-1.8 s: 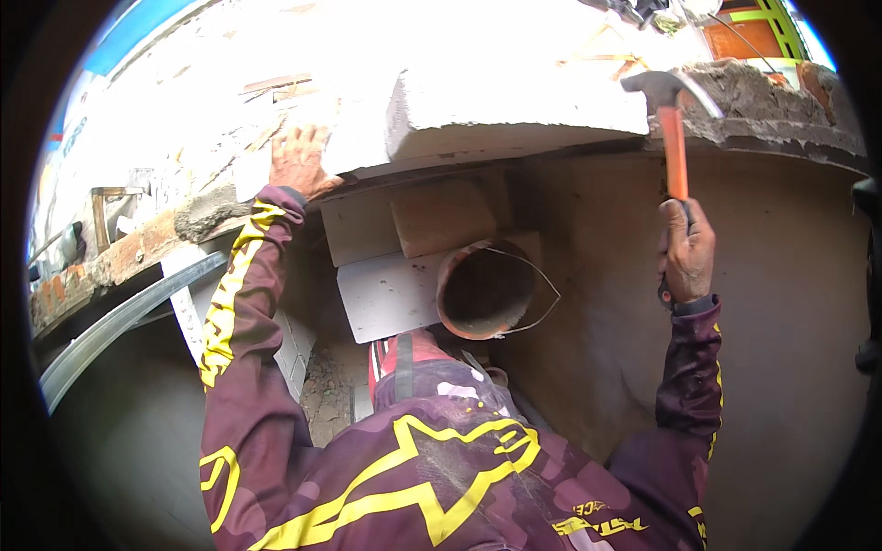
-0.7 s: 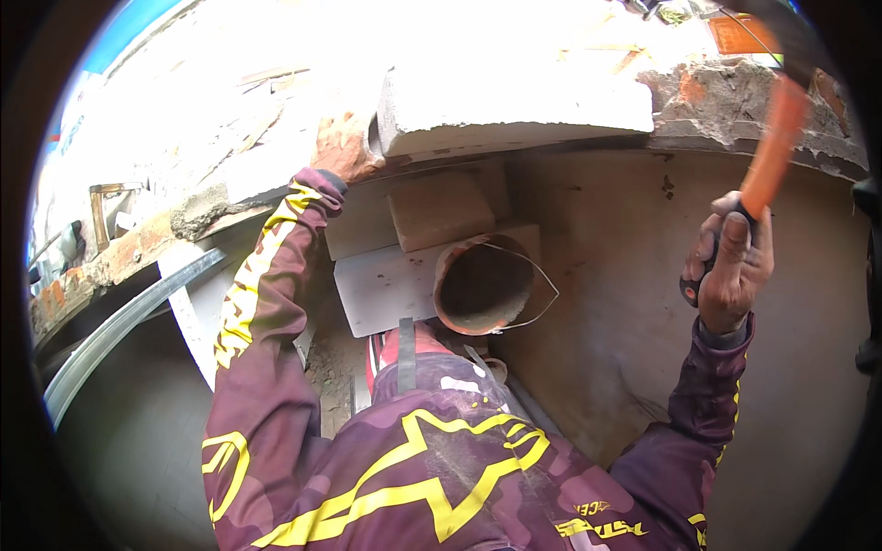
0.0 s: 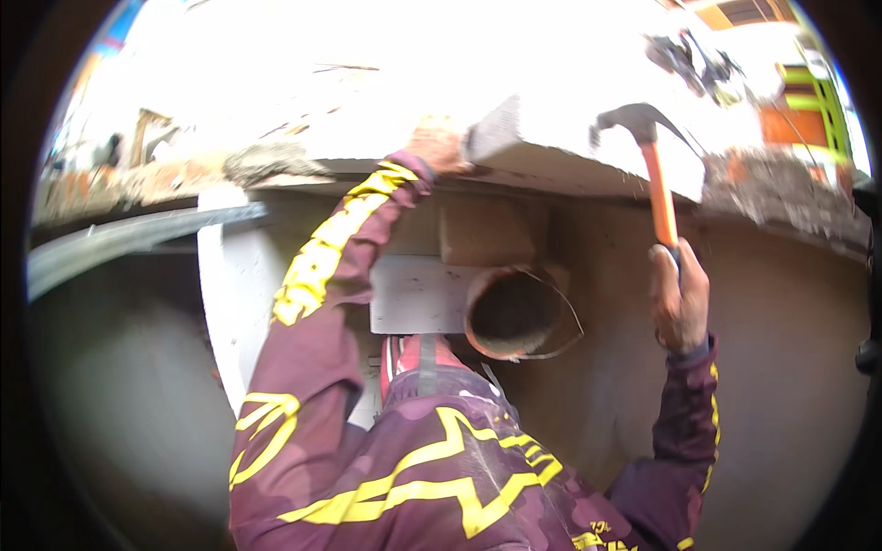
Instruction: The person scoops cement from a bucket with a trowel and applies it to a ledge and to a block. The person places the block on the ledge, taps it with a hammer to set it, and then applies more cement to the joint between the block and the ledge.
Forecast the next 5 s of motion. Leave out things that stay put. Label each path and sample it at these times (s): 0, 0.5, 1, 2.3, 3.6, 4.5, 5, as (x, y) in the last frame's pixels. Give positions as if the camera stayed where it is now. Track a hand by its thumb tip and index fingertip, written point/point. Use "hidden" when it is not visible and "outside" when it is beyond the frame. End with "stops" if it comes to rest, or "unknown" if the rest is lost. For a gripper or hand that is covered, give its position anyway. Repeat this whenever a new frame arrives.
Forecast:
claw hammer with orange handle: (660, 197) (516, 180) (483, 166) (587, 318) hidden hidden hidden
orange cement bucket with wire handle: (513, 314) (513, 314) (513, 314) (513, 314) (500, 306) (501, 318) (413, 309)
left hand: (483, 168)/(465, 126) (369, 119)/(351, 101) (374, 121)/(361, 99) (356, 122)/(315, 103) (451, 318)/(444, 312) (448, 323)/(446, 316) (412, 348)/(406, 342)
right hand: (660, 248)/(661, 253) (507, 262)/(508, 253) (458, 219)/(470, 212) (591, 366)/(597, 360) (523, 259)/(523, 258) (508, 350)/(505, 340) (422, 340)/(432, 339)

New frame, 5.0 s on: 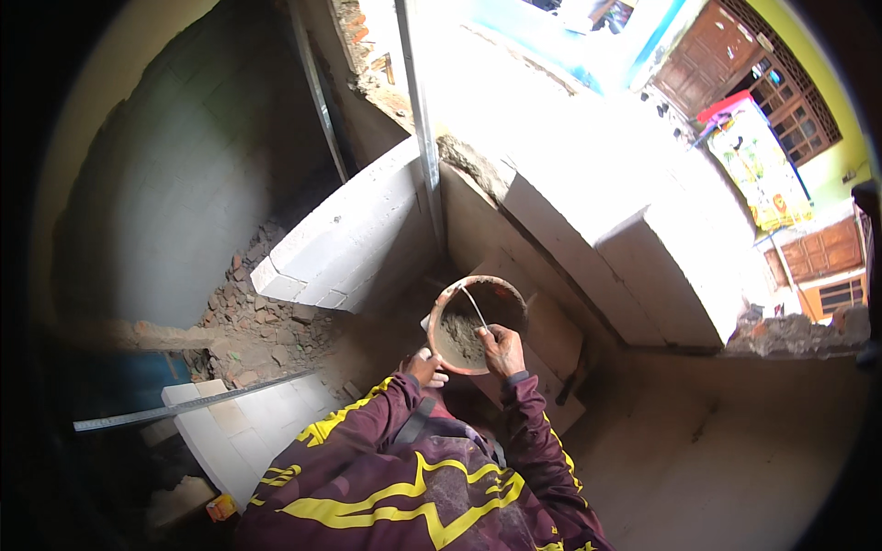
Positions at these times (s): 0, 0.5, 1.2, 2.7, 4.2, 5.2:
trowel with pale handle: hidden hidden (336, 467) (336, 467) (534, 322) (505, 353)
left hand: (441, 357)/(437, 353) (444, 367)/(440, 359) (416, 481)/(413, 481) (342, 489)/(326, 484) (439, 365)/(430, 353) (447, 358)/(444, 351)
right hand: (481, 330)/(484, 340) (473, 332)/(477, 331) (535, 343)/(537, 333) (508, 421)/(511, 415) (517, 360)/(529, 346) (490, 366)/(496, 362)

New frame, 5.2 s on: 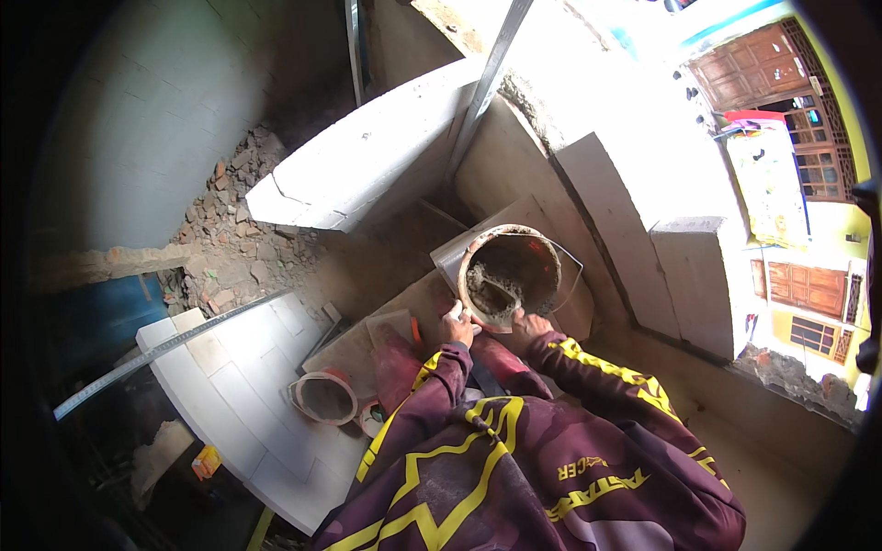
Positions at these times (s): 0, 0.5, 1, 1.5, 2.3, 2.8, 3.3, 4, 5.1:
trowel with pale handle: (507, 299) (549, 277) (483, 310) (476, 339) (557, 74) (517, 56) (493, 52) (481, 40) (551, 331)
left hand: (468, 308)/(463, 299) (474, 308)/(469, 298) (464, 313)/(461, 311) (384, 197)/(371, 182) (409, 119)/(379, 99) unknown
right hand: (517, 326)/(522, 321) (545, 314)/(552, 309) (479, 319)/(480, 322) (524, 351)/(514, 345) (556, 83)/(551, 82) (523, 62)/(526, 51) (512, 49)/(504, 39) (483, 31)/(491, 38) (558, 321)/(564, 304)

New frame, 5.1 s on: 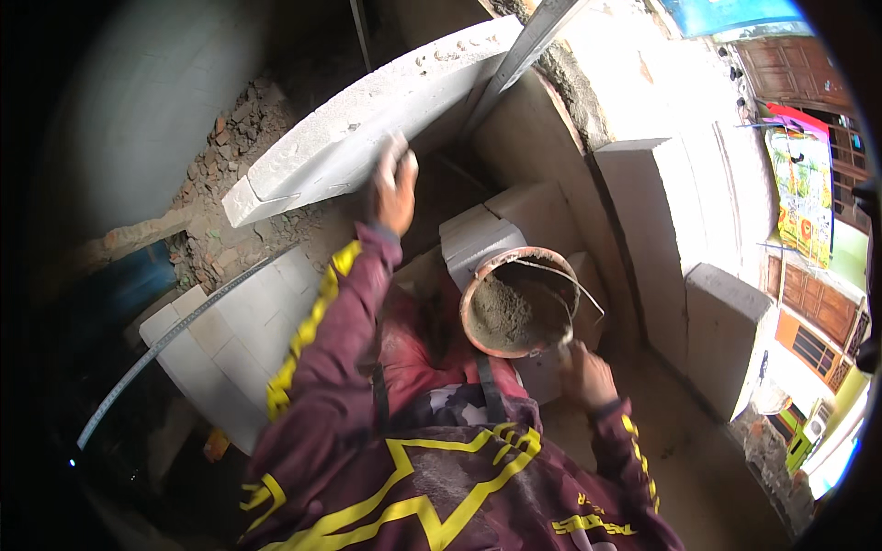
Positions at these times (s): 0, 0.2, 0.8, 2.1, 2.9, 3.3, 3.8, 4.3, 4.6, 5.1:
trowel with pale handle: (560, 325) (533, 279) (523, 336) (640, 155) outside outside (558, 35) (595, 84) (601, 86) (612, 89)
left hand: (414, 155)/(403, 131) (453, 292)/(453, 286) (474, 311)/(476, 304) (417, 93)/(373, 61) (418, 101)/(378, 69) (416, 104)/(378, 70) (415, 104)/(377, 70) (408, 105)/(374, 70) unknown
right hand: (564, 367)/(574, 346) (534, 318)/(541, 300) (519, 361)/(524, 356) (664, 228)/(644, 209) outside outside/(546, 16) (588, 54)/(586, 65) (625, 83)/(628, 99) (628, 92)/(636, 110) (642, 99)/(644, 109)

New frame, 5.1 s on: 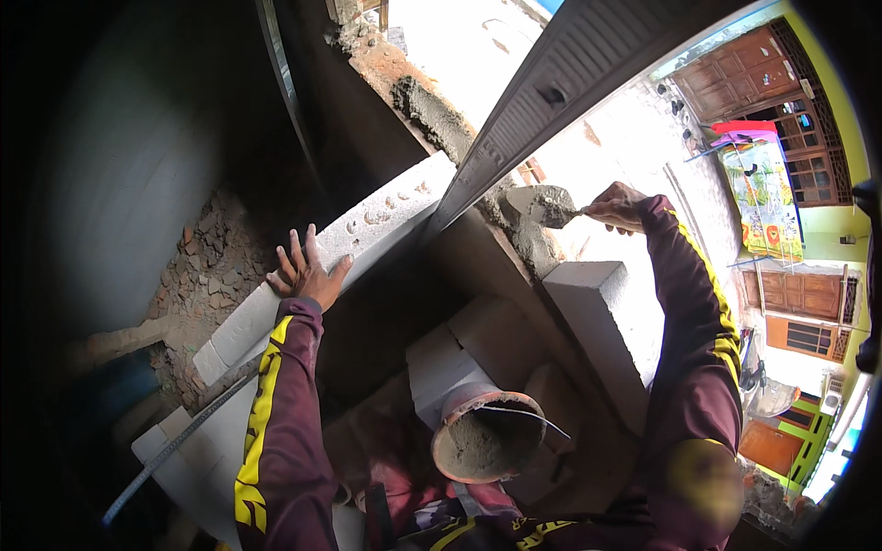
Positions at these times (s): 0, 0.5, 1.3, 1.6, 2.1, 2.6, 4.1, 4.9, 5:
trowel with pale handle: (554, 208) (558, 218) (457, 117) (493, 130) (570, 163) (573, 324) (515, 451) (415, 71) (423, 62)
left hand: (348, 263)/(309, 227) (349, 263)/(310, 228) (358, 265)/(315, 230) (355, 266)/(315, 230) (351, 262)/(312, 227) (352, 258)/(313, 224) (328, 243)/(309, 226) (335, 237)/(322, 238) (336, 237)/(323, 239)
right hand: (586, 214)/(590, 221) (594, 218)/(599, 220) (487, 120)/(496, 132) (537, 171)/(547, 185) (528, 211)/(543, 192) (559, 409)/(575, 384) (537, 506)/(527, 495) (423, 99)/(433, 99) (429, 97)/(437, 98)

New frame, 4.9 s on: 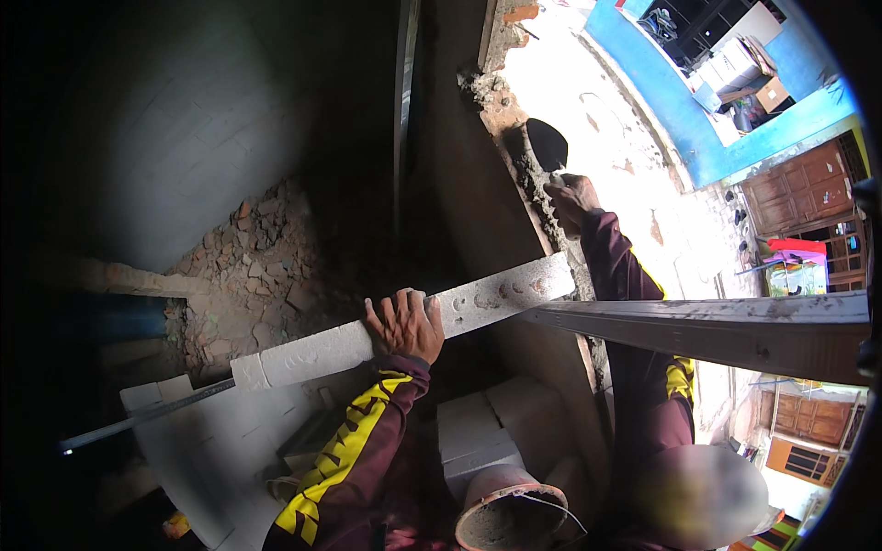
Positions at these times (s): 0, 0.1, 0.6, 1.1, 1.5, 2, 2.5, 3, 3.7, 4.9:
trowel with pale handle: (549, 153) (558, 146) (545, 165) (565, 220) (572, 196) (566, 224) (594, 279) (614, 355) (609, 405) (481, 522)
left hand: (433, 302)/(417, 297) (434, 303)/(418, 298) (433, 302)/(416, 296) (431, 300)/(415, 296) (431, 300)/(415, 297) (430, 300)/(415, 298) (426, 296)/(410, 294) (429, 291)/(412, 292) (428, 288)/(410, 288) (458, 500)/(443, 488)
right hand: (550, 185)/(557, 187) (556, 185)/(560, 187) (559, 180)/(571, 195) (585, 229)/(588, 243) (590, 214)/(604, 231) (576, 235)/(603, 244) (616, 305)/(619, 298) (630, 386)/(630, 385) (588, 415)/(611, 411) (468, 548)/(471, 544)

